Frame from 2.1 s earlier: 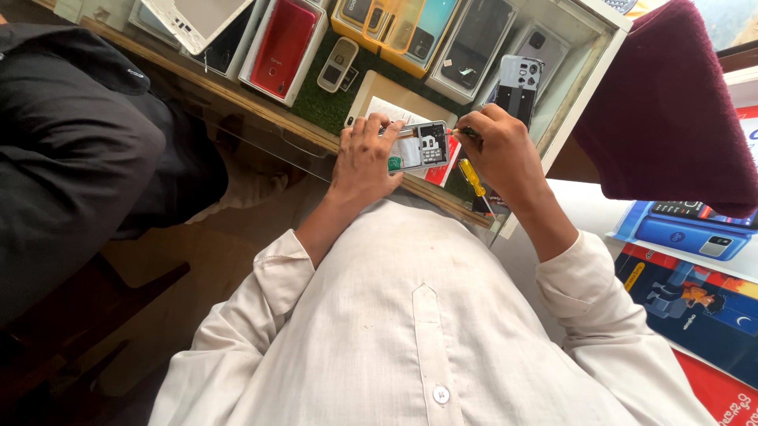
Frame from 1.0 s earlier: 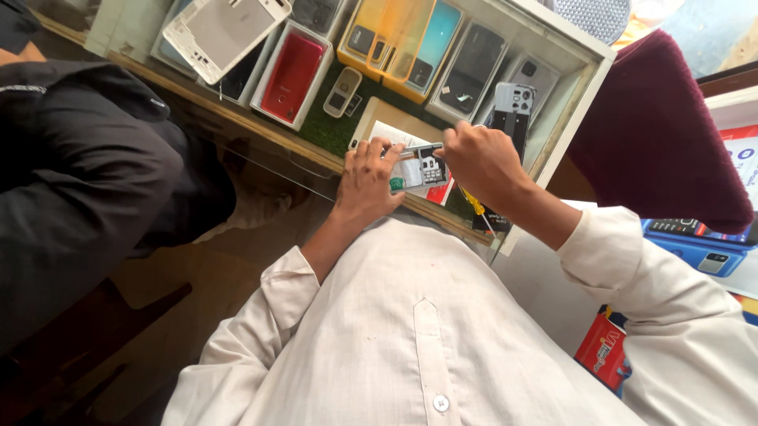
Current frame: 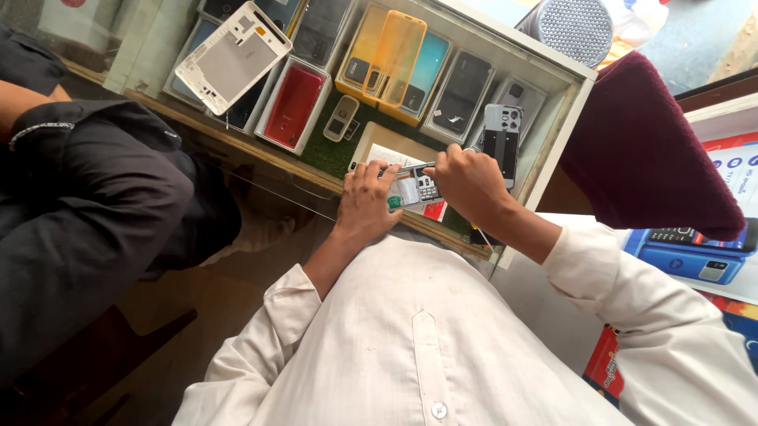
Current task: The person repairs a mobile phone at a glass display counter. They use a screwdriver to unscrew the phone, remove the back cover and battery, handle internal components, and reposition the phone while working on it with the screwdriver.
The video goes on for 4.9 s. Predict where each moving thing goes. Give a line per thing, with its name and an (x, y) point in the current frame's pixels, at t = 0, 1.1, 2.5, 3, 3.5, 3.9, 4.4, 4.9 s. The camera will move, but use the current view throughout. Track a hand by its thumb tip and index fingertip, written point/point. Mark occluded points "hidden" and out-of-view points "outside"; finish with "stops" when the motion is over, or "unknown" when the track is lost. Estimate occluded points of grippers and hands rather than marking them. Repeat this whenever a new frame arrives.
opened smartphone with exposed internals: (405, 187) (404, 187) (407, 191) (404, 191) (400, 192) (380, 188) stops
green-handled screwdriver: hidden hidden (535, 189) (530, 199) (530, 196) (497, 192) stops
left hand: (401, 209)/(398, 164) (401, 211)/(397, 164) (400, 219)/(393, 170) (395, 213)/(391, 170) (406, 197)/(405, 170) (438, 165)/(450, 177) (440, 169)/(447, 177) (443, 174)/(448, 178)
right hand: (431, 176)/(450, 172) (434, 175)/(442, 167) (530, 187)/(535, 182) (526, 198)/(531, 193) (526, 195)/(532, 189) (495, 194)/(500, 186) (488, 195)/(494, 184) (491, 197)/(494, 186)

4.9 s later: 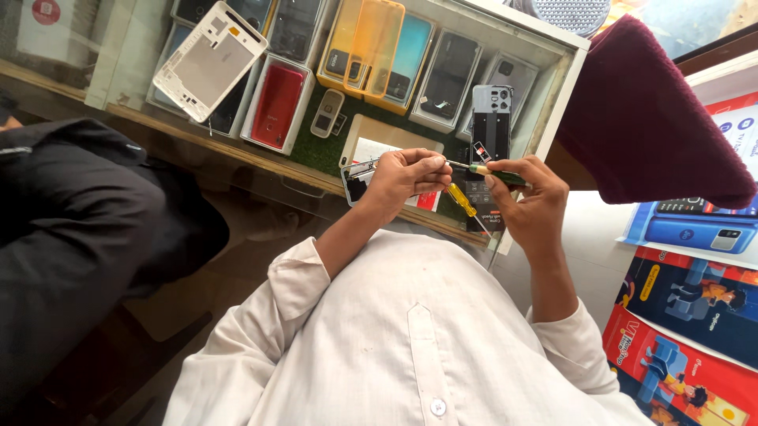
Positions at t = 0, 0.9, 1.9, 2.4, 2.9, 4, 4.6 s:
opened smartphone with exposed internals: (365, 178) (365, 178) (365, 178) (399, 178) stops
green-handled screwdriver: (488, 173) (493, 177) (519, 172) (498, 176) (480, 179) (460, 170) (460, 168)
left hand: (437, 158)/(443, 162) (441, 168)/(446, 172) (419, 186)/(413, 156) (398, 208)/(390, 150) (398, 209)/(400, 161) stops
right hand: (488, 176)/(490, 164) (492, 182)/(496, 170) (517, 169)/(537, 153) (492, 174)/(509, 157) (470, 177)/(482, 160) (448, 171)/(455, 149) (450, 169)/(457, 149)

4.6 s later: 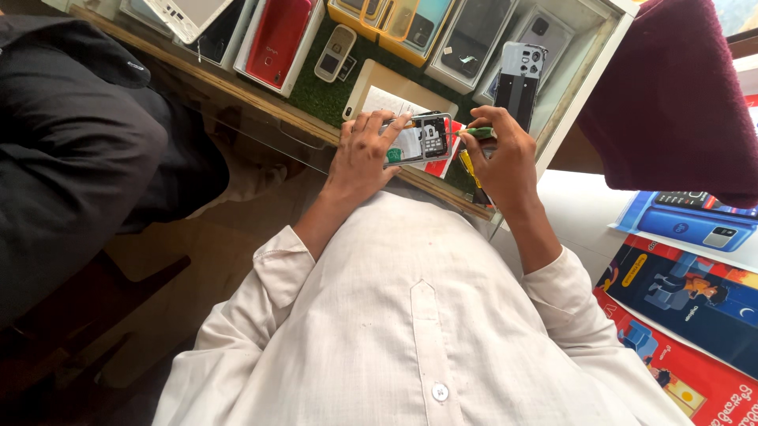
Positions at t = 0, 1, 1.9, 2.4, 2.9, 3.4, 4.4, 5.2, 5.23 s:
green-handled screwdriver: (474, 134) (475, 135) hidden hidden hidden hidden hidden (517, 136) (522, 139)
right hand: (463, 134)/(474, 112) (463, 138)/(475, 117) (446, 136)/(464, 127) (449, 135)/(464, 127) (446, 136)/(455, 126) (449, 134)/(458, 125) (451, 133)/(452, 124) (509, 136)/(516, 127) (515, 139)/(522, 130)

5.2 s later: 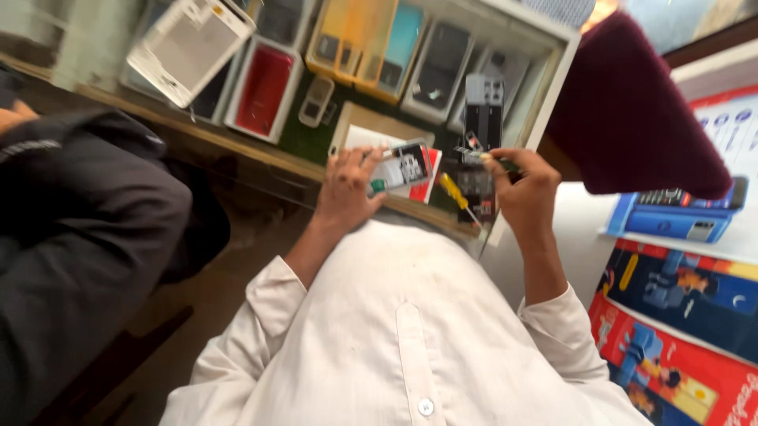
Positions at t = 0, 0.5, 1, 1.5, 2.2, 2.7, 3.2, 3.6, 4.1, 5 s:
opened smartphone with exposed internals: (390, 170) (390, 171) (389, 164) (389, 163) (372, 157) (372, 157) (372, 157) (372, 157) (372, 157) (385, 167)
green-handled screwdriver: (493, 160) (515, 168) (506, 166) (515, 167) (479, 168) (477, 169) (476, 173) (480, 168) (481, 166) (471, 172)
left hand: (384, 196)/(384, 146) (382, 197)/(383, 146) (382, 192)/(380, 138) (383, 191)/(374, 138) (412, 140)/(429, 153) (417, 148)/(426, 152) (422, 166)/(426, 170) (420, 167)/(425, 173) (422, 172)/(429, 178) (374, 197)/(362, 140)
right hand: (486, 160)/(492, 152) (509, 169)/(515, 163) (501, 167)/(507, 160) (510, 165)/(515, 159) (477, 172)/(482, 161) (472, 171)/(475, 161) (478, 171)/(479, 165) (478, 164)/(492, 147) (474, 167)/(503, 140) (464, 168)/(488, 146)

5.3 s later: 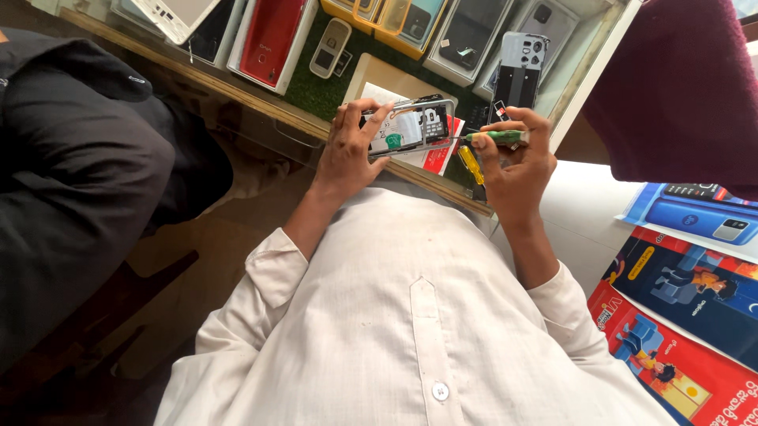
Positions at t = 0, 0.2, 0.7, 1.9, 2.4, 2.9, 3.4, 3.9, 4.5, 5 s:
green-handled screwdriver: (491, 137) (479, 139) (464, 138) (450, 136) (467, 131) stops
right hand: (479, 134)/(507, 111) (466, 137)/(490, 114) (450, 139)/(466, 114) (438, 140)/(449, 116) (454, 132)/(469, 108) stops

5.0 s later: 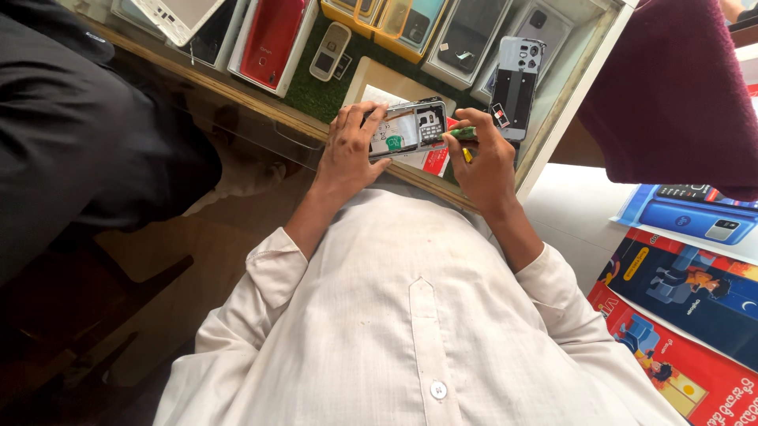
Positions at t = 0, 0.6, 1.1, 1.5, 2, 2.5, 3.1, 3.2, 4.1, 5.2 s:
green-handled screwdriver: (458, 134) (454, 136) (448, 137) (442, 133) hidden hidden hidden hidden hidden hidden
right hand: (445, 135)/(459, 113) (441, 138)/(454, 115) (437, 139)/(447, 117) (431, 136)/(439, 121) (434, 137)/(454, 131) (430, 140)/(448, 131) (434, 141)/(448, 130) (435, 139)/(445, 133) (435, 141)/(448, 129) (434, 135)/(441, 130)

